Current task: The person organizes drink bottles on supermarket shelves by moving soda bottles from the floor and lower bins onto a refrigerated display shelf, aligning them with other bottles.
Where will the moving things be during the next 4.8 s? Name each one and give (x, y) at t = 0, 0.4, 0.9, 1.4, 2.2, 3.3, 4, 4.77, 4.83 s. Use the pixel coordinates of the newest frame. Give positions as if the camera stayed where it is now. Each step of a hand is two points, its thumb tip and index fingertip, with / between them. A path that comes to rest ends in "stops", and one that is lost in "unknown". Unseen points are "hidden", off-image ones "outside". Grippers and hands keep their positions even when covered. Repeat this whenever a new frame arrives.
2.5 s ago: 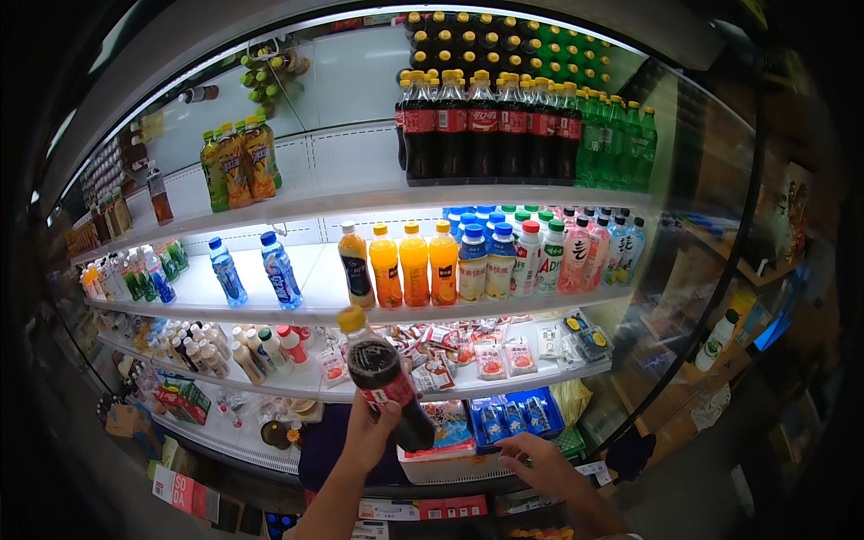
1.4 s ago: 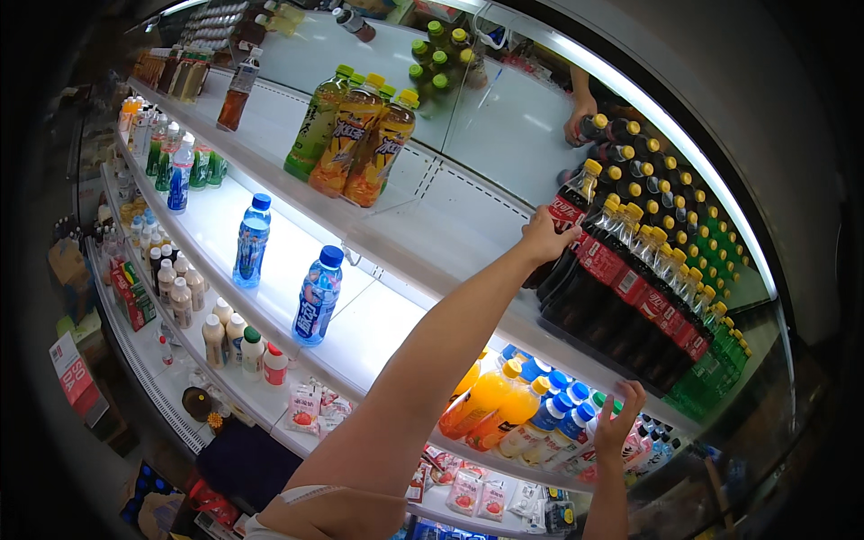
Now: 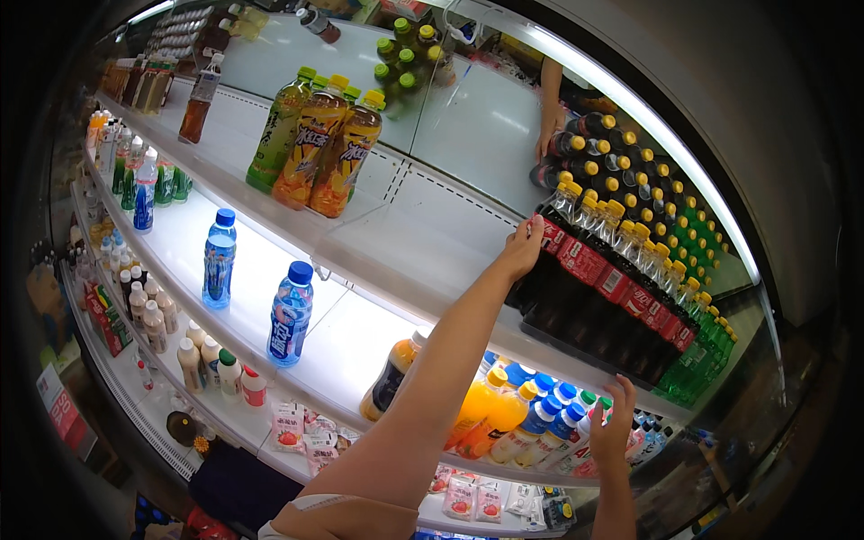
cola bottle with yellow cap and red label: (547, 232) (542, 239) (494, 216) (464, 193) (499, 212) (512, 228) (509, 224) (489, 211) (491, 213)
left hand: (540, 217)/(527, 218) (554, 232)/(526, 228) (508, 230)/(475, 204) (478, 208)/(463, 191) (511, 225)/(484, 205) (530, 239)/(505, 219) (524, 225)/(502, 222) (488, 191)/(509, 214) (488, 192)/(509, 214)
right hand: (602, 407)/(607, 389) (612, 416)/(616, 399) (593, 393)/(605, 365) (579, 390)/(597, 361) (590, 397)/(603, 366) (583, 395)/(600, 361) stops

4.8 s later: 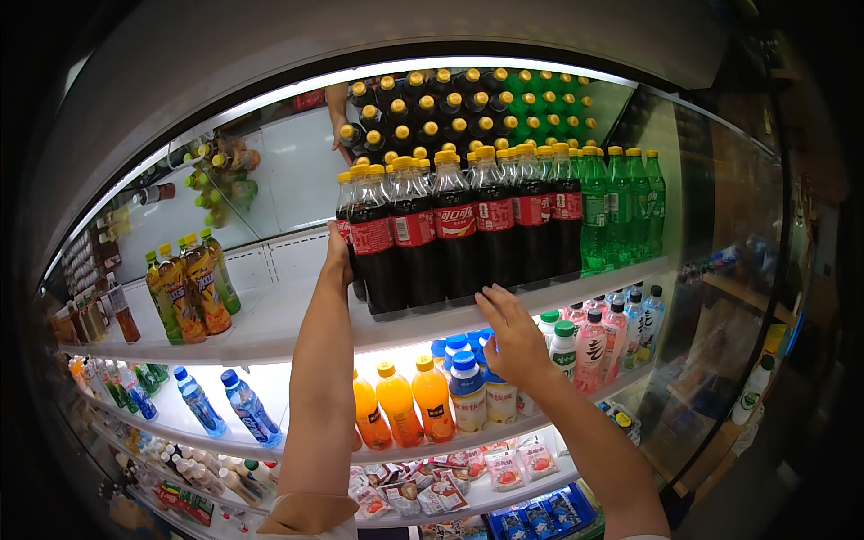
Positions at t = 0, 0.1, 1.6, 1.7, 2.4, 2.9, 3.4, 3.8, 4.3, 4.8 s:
cola bottle with yellow cap and red label: (347, 232) (350, 232) (375, 226) (375, 226) (360, 237) (347, 233) (341, 235) (340, 234) (341, 232) (351, 233)
left hand: (332, 220)/(367, 221) (333, 220)/(367, 220) (376, 231)/(366, 249) (376, 231)/(365, 248) (368, 240)/(356, 246) (358, 234)/(354, 244) (355, 234)/(363, 247) (350, 235)/(357, 242) (348, 235)/(355, 240) (336, 214)/(374, 219)

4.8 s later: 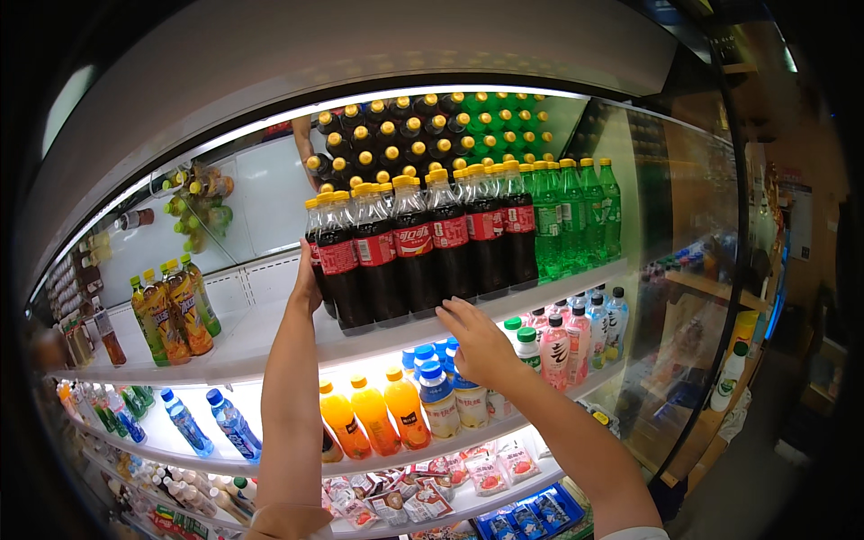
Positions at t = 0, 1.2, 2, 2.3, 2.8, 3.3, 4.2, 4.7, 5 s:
cola bottle with yellow cap and red label: (316, 256) (313, 260) (317, 245) (287, 265) (298, 281) (333, 254) (347, 279) stops
left hand: (301, 239)/(337, 242) (315, 240)/(322, 242) (330, 242)/(307, 241) (283, 233)/(259, 241) (271, 273)/(276, 275) (313, 245)/(324, 246) (324, 273)/(329, 277) (329, 275)/(326, 281) (343, 284)/(331, 283)

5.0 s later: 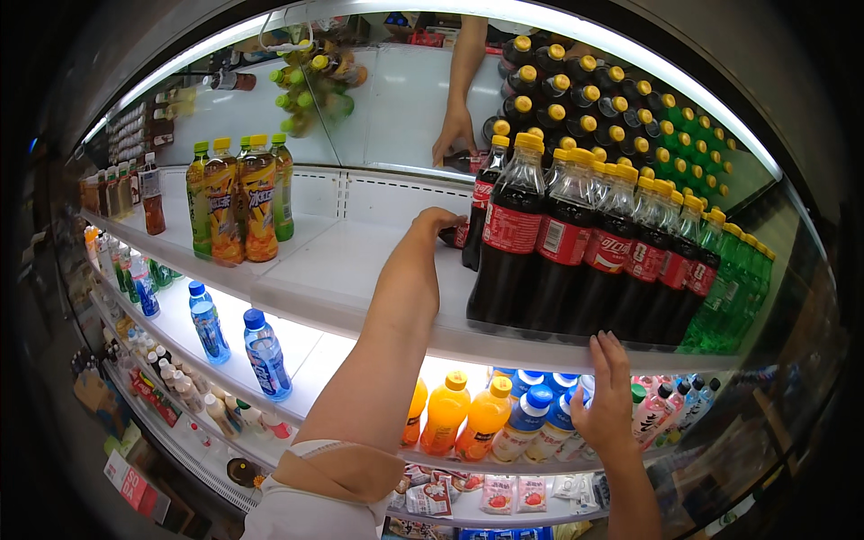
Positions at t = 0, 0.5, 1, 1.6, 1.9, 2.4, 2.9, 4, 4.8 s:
cola bottle with yellow cap and red label: (460, 235) (453, 233) hidden hidden hidden (439, 230) (439, 230) hidden hidden
left hand: (455, 234)/(440, 227) (458, 242)/(442, 230) (468, 240)/(469, 215) (447, 234)/(444, 209) (450, 238)/(443, 212) (425, 199)/(414, 171) outside outside outside
right hand: (589, 387)/(597, 340) (586, 387)/(594, 341) (584, 390)/(592, 343) (581, 387)/(589, 339) (594, 403)/(593, 361) (576, 484)/(578, 458) outside unknown

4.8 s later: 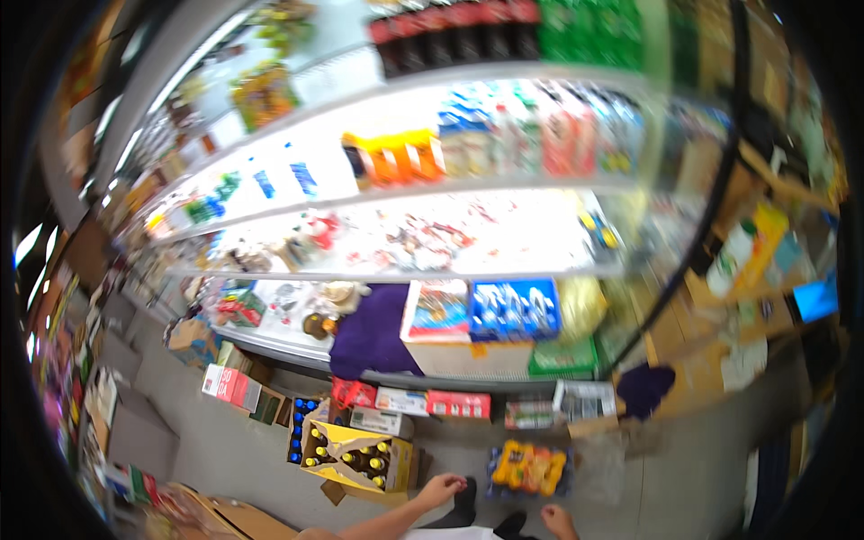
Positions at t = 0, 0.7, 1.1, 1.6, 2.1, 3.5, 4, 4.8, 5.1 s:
shrink-wrapped pack of orange juice bottles: (528, 468) (528, 468) (529, 465) (529, 465) (532, 469) (597, 474) stops
shrink-wrapped pack of blue-capped cola bottles: (528, 486) (528, 486) (528, 486) (528, 486) (528, 486) (528, 486) (528, 486) (524, 460) (524, 459)
left hand: (459, 483)/(465, 481) (459, 478)/(464, 477) (475, 496)/(479, 495) (426, 525)/(429, 526) (426, 530)/(428, 532) outside (462, 503)/(467, 500) (495, 479)/(483, 481) (492, 480)/(485, 482)
right hand: (542, 513)/(544, 510) (547, 501)/(550, 497) (541, 479)/(548, 473) (533, 472)/(537, 471) (535, 477)/(534, 476) (605, 484)/(604, 484) (563, 487)/(563, 479) (500, 489)/(499, 482) (499, 476)/(502, 478)

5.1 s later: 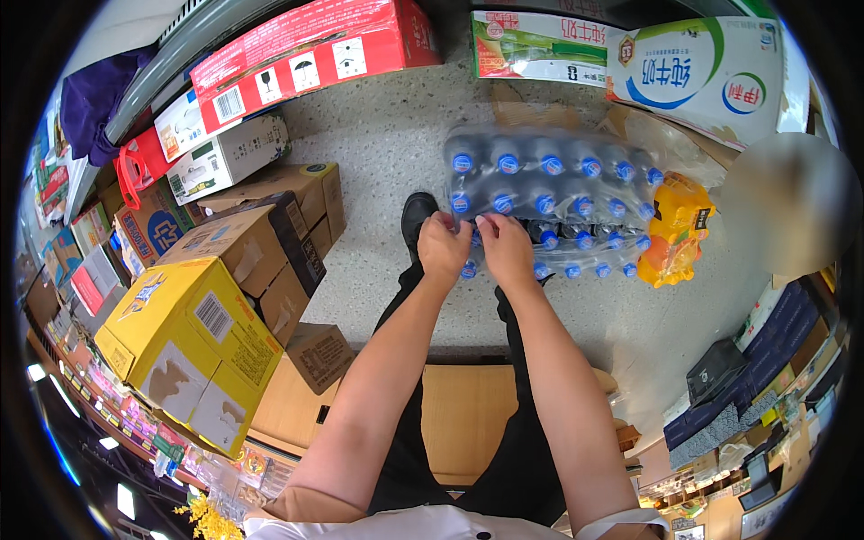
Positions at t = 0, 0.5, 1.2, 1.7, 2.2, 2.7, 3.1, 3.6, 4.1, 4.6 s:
left hand: (465, 222)/(449, 223) (466, 225)/(459, 230) (464, 223)/(456, 222) (465, 222)/(465, 223) (431, 243)/(427, 225) (460, 221)/(457, 221) (461, 226)/(458, 225) (454, 226)/(455, 222) (459, 221)/(458, 224) (457, 235)/(459, 215)
right hand: (480, 223)/(486, 223) (461, 223)/(464, 225) (461, 222)/(468, 223) (459, 219)/(470, 225) (463, 220)/(471, 223) (460, 219)/(472, 226) (454, 219)/(467, 228) (455, 219)/(466, 228) (457, 217)/(466, 229) (618, 230)/(633, 220)

